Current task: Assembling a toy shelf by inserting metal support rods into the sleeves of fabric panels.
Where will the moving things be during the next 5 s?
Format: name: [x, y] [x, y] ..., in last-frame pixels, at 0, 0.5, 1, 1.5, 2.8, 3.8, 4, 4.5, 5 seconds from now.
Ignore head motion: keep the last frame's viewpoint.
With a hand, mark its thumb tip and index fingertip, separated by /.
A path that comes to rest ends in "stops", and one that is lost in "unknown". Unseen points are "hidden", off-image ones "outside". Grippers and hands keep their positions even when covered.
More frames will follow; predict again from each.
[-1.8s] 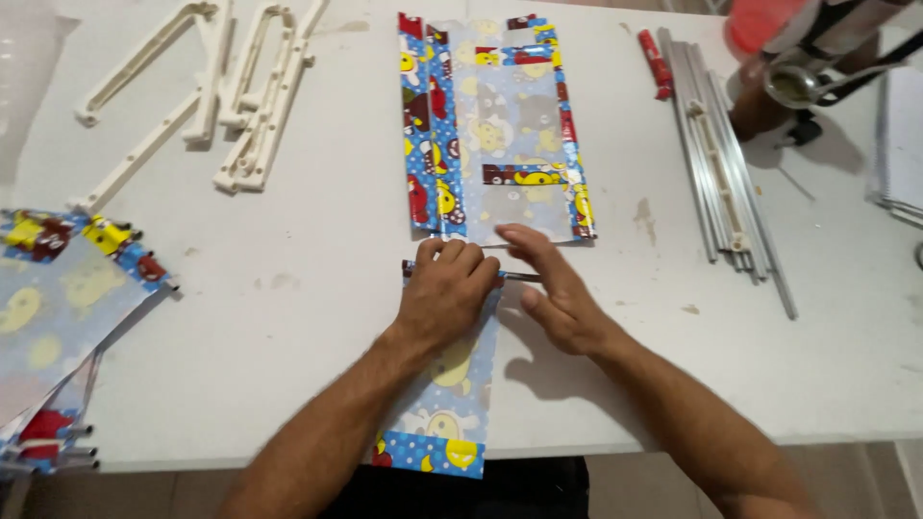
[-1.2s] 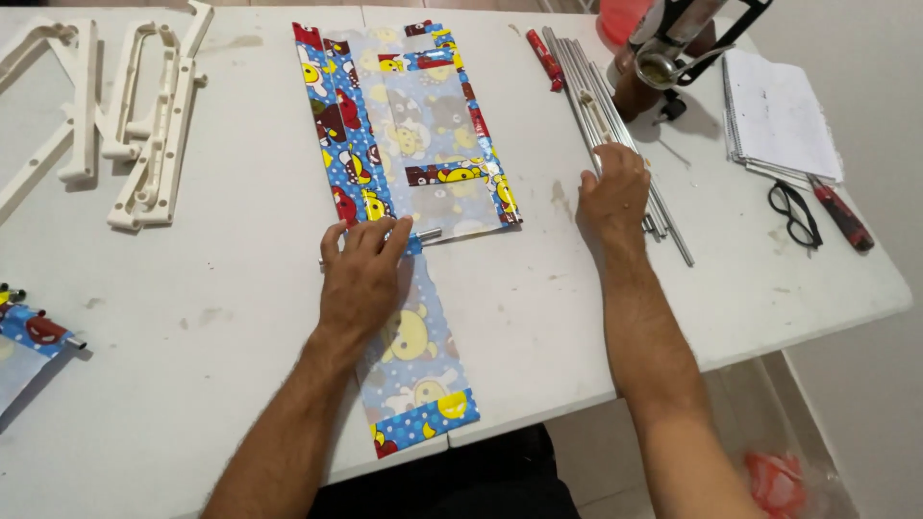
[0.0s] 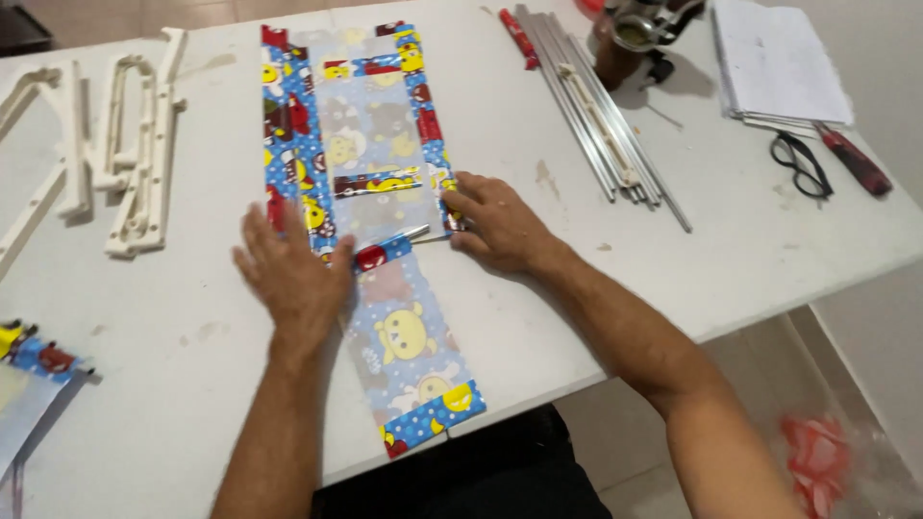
long cartoon fabric panel: [353, 141] [361, 140] [368, 141] [367, 143] [369, 144] [365, 156] [367, 151] [357, 144] [369, 135]
white plastic connector bar: [598, 127] [598, 127] [559, 115] [508, 147] stops
bunch of metal rods: [596, 112] [596, 112] [589, 109] [569, 115] [566, 104] [552, 87] [543, 89] [573, 100] [579, 110]
left hand: [349, 245]/[291, 206] [365, 252]/[345, 209] [362, 252]/[341, 222] [363, 255]/[343, 225] [366, 254]/[343, 224] [360, 253]/[340, 216] [364, 250]/[344, 213] [350, 246]/[318, 206] [358, 212]/[338, 186]
right hand: [445, 240]/[436, 191] [440, 249]/[432, 207] [537, 175]/[578, 140] [578, 156]/[612, 141] [586, 163]/[601, 143] [569, 163]/[575, 174] [556, 173]/[568, 181] [549, 168]/[561, 135] [439, 243]/[440, 205]

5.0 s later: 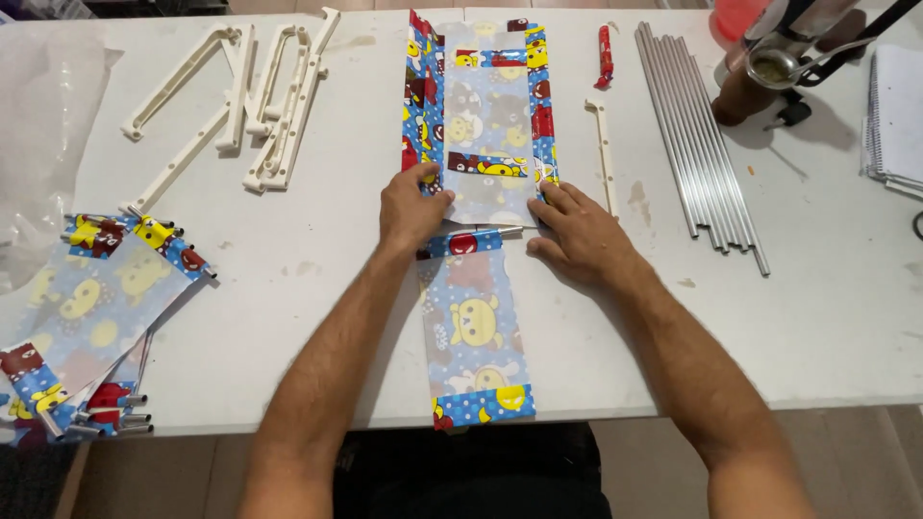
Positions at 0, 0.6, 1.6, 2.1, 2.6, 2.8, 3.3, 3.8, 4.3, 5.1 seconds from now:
small cartoon fabric panel with rod: [473, 327] [473, 327] [438, 329] [338, 369] [99, 347] [47, 326] [88, 304] stops
small cartoon fabric panel: [489, 112] [528, 79] [551, 117] [551, 117] [551, 117] [551, 117] [551, 117] [489, 35] [661, 157] [844, 265]
long cartoon fabric panel: [479, 130] [478, 82] [475, 127] [475, 127] [475, 127] [475, 127] [475, 127] [475, 127] [475, 127] [484, 118]
left hand: [451, 198]/[439, 171] [420, 107]/[441, 70] [385, 257]/[396, 241] [374, 282]/[369, 277] [123, 250]/[129, 253] [167, 221]/[161, 196] [513, 171]/[492, 132] [436, 95]/[440, 91] [506, 231]/[510, 187] [533, 217]/[509, 191]
right hand: [521, 240]/[528, 207] [546, 245]/[553, 210] [582, 218]/[576, 200] unknown

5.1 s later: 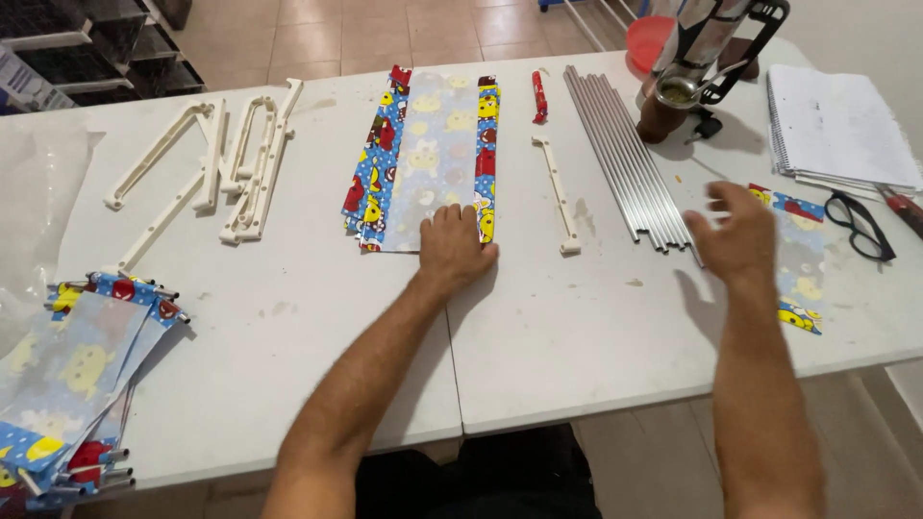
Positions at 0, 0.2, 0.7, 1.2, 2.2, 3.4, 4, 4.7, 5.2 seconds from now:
long cartoon fabric panel: [437, 159] [436, 161] [427, 301] [382, 343] [336, 347] [327, 353] stops
long metal rod: hidden hidden hidden hidden [604, 115] [575, 222] stops
left hand: [494, 241]/[470, 221] [457, 237]/[450, 235] [291, 360]/[304, 377] [317, 364]/[329, 339] [445, 274]/[441, 265] [422, 287]/[417, 277] [421, 287]/[415, 279] [420, 287]/[416, 278] [421, 272]/[421, 279]
right hand: [688, 215]/[708, 188] [588, 221]/[591, 202] [550, 277]/[541, 238] [601, 204]/[609, 194] [624, 167]/[620, 148] [592, 221]/[616, 218] [591, 220]/[617, 218] [587, 220]/[613, 216] [591, 224]/[619, 211]

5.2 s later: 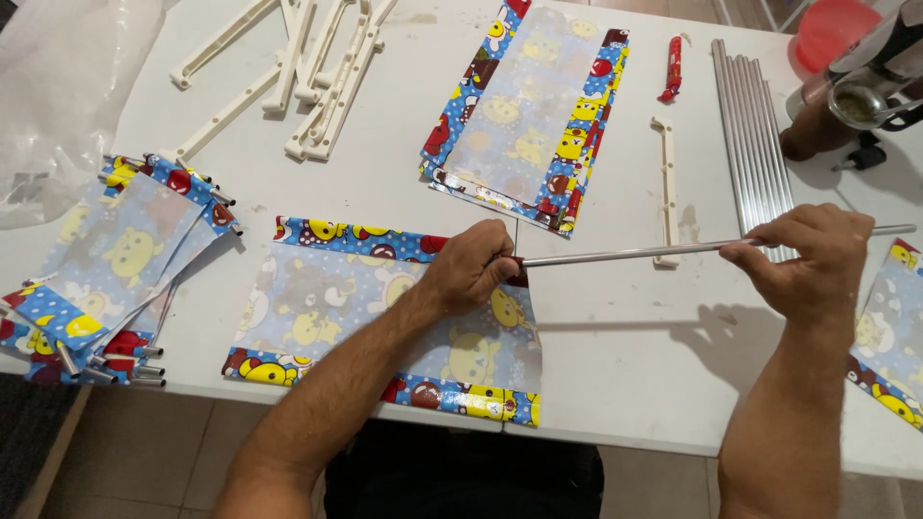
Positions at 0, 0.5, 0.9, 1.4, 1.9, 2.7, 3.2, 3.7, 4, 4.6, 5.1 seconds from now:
long cartoon fabric panel: [387, 320] [387, 322] [400, 323] [443, 304] [445, 289] [420, 269] [411, 277] [423, 277] [401, 263] [402, 258] [408, 269]
long metal rod: [715, 247] [720, 248] [666, 277] [509, 244] [467, 224] [462, 212] [447, 219] stops
long metal rod: hidden hidden hidden hidden hidden hidden [800, 169] [802, 229] [621, 356] [653, 371] [678, 386]
left hand: [515, 260]/[504, 263] [530, 261]/[516, 256] [568, 271]/[549, 268] [621, 264]/[612, 254] [614, 254]/[614, 252] [566, 250]/[585, 239] [505, 381]/[515, 360] [510, 360]/[519, 356] [480, 332]/[488, 324] [487, 336]/[492, 331] [504, 355]/[513, 357]
right hand: [715, 250]/[753, 243] [713, 249]/[763, 247] [723, 292]/[742, 278] [635, 244]/[641, 216] [637, 215]/[600, 226] [734, 239]/[747, 242] [810, 261]/[790, 269] [798, 333]/[774, 307] [740, 410]/[735, 407] [775, 418]/[777, 413] [803, 418]/[808, 415]

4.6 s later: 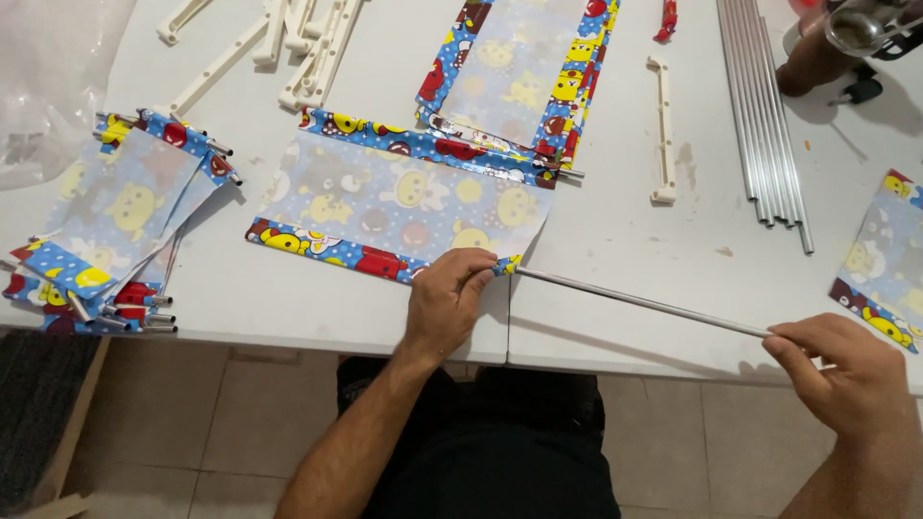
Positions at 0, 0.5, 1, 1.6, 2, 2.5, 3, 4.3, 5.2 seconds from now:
long cartoon fabric panel: [404, 196] [411, 210] [404, 221] [434, 234] [436, 239] [405, 209] [339, 123] [431, 52] [421, 45]
long cartoon fabric panel: [516, 61] [516, 61] [516, 61] [516, 61] [516, 61] [516, 61] [516, 61] [576, 72] [438, 234]
long metal rod: [438, 146] [438, 146] [438, 146] [438, 146] [438, 146] [383, 197] [282, 121] [369, 31] [365, 24]
long metal rod: [652, 306] [677, 320] [566, 307] [533, 296] [548, 289] [419, 161] [402, 77] [505, 29] [494, 31]
left hand: [490, 269]/[495, 264] [507, 289]/[516, 291] [521, 296]/[521, 303] [469, 294]/[470, 292] [490, 301]/[495, 297] [367, 278]/[372, 273] [394, 178]/[388, 158] [512, 106]/[489, 77] [370, 171]/[385, 152]
right hand: [770, 339]/[771, 335] [796, 338]/[802, 336] [656, 330]/[659, 307] [604, 310]/[601, 297] [591, 283]/[581, 283] [593, 191]/[611, 177] [536, 184]/[543, 150] [617, 168]/[629, 148] [748, 148]/[747, 135]

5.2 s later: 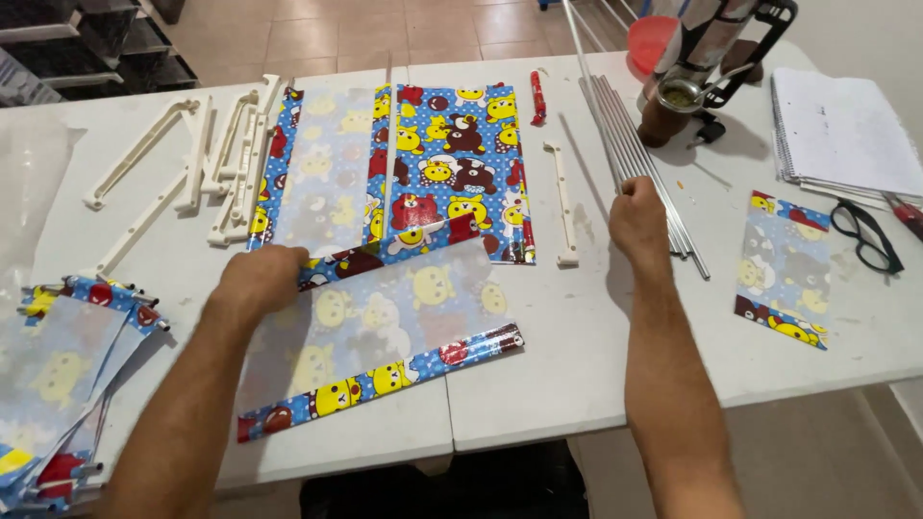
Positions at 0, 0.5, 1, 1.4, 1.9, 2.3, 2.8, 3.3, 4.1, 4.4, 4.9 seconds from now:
long cartoon fabric panel: [378, 329] [371, 333] [353, 380] [339, 380] [302, 360] [301, 362] [301, 364] [300, 365] [311, 367] [336, 344] [362, 331]
long metal rod: [594, 101] [603, 120] [548, 192] [556, 200] [557, 226] [563, 227] [562, 228] [565, 228] [592, 231] [544, 250] [433, 255]
left hand: [295, 287]/[310, 265] [455, 244]/[445, 233] [473, 319]/[467, 316] [465, 328]/[459, 340] [380, 263]/[388, 278] [381, 269]/[389, 282] [381, 270]/[388, 284] [380, 271]/[388, 284] [427, 284]/[423, 282] [450, 263]/[444, 261] [467, 247]/[465, 245]
right hand: [621, 203]/[621, 190] [604, 178]/[590, 168] [563, 186]/[564, 195] [564, 195]/[577, 207] [550, 218]/[571, 226] [558, 219]/[582, 227] [556, 219]/[581, 229] [557, 220]/[582, 228] [545, 239]/[587, 236] [514, 237]/[534, 232] [555, 192]/[562, 194]

